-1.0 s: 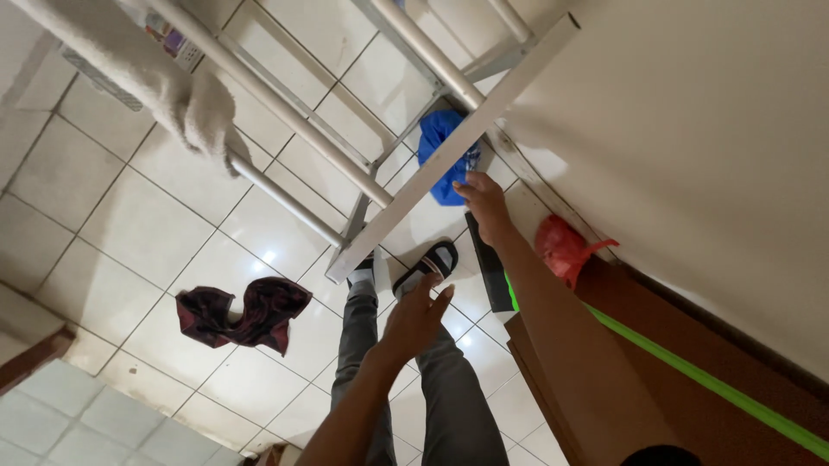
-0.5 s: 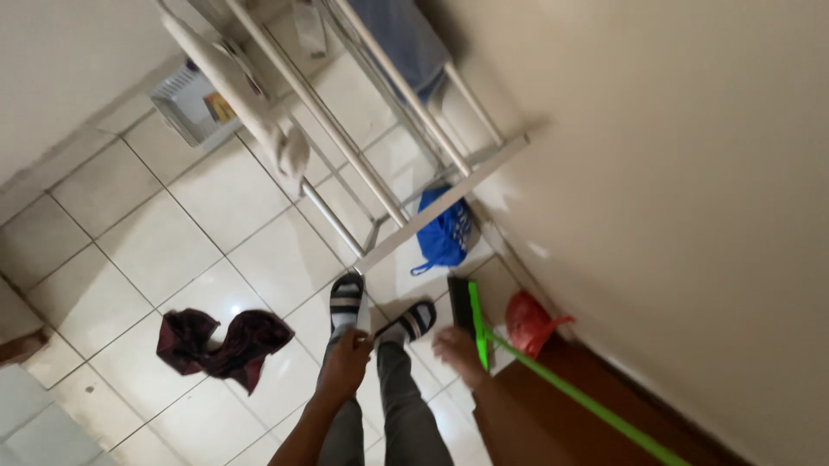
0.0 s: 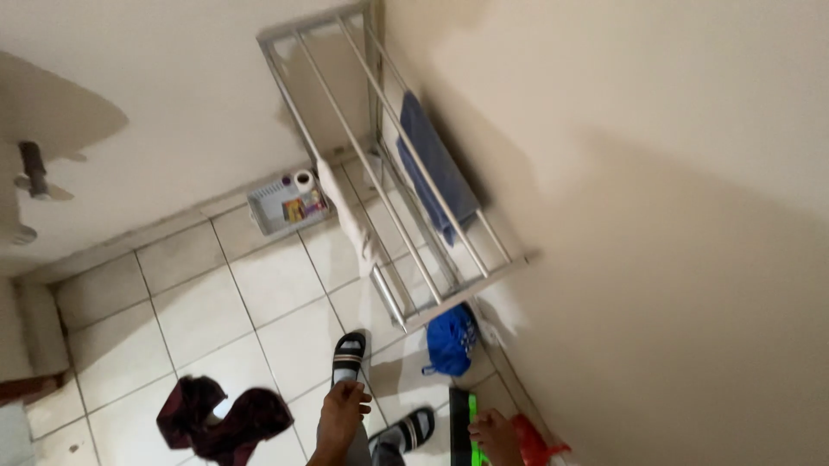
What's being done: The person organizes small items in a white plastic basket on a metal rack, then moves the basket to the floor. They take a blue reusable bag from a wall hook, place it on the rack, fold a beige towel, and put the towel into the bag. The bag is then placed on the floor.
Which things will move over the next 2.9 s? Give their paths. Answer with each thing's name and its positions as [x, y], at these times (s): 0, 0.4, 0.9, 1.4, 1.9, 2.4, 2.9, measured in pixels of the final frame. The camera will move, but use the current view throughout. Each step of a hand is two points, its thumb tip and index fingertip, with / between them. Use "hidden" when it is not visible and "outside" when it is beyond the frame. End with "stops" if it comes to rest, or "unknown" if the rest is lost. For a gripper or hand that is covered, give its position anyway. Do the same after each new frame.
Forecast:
beige towel: [348, 220] [346, 177] [329, 151] [358, 184] [362, 178] [365, 179] [363, 171]
left hand: [358, 385]/[361, 386] [376, 259]/[370, 256] [353, 229]/[357, 213] [388, 258]/[388, 248] [386, 224]/[385, 226] [340, 148]/[337, 152] [335, 141]/[331, 145]
right hand: [475, 419]/[477, 418] [440, 341]/[442, 341] [381, 288]/[387, 288] [396, 280]/[398, 281] [398, 269]/[400, 271] [378, 259]/[385, 247] [370, 269]/[380, 255]

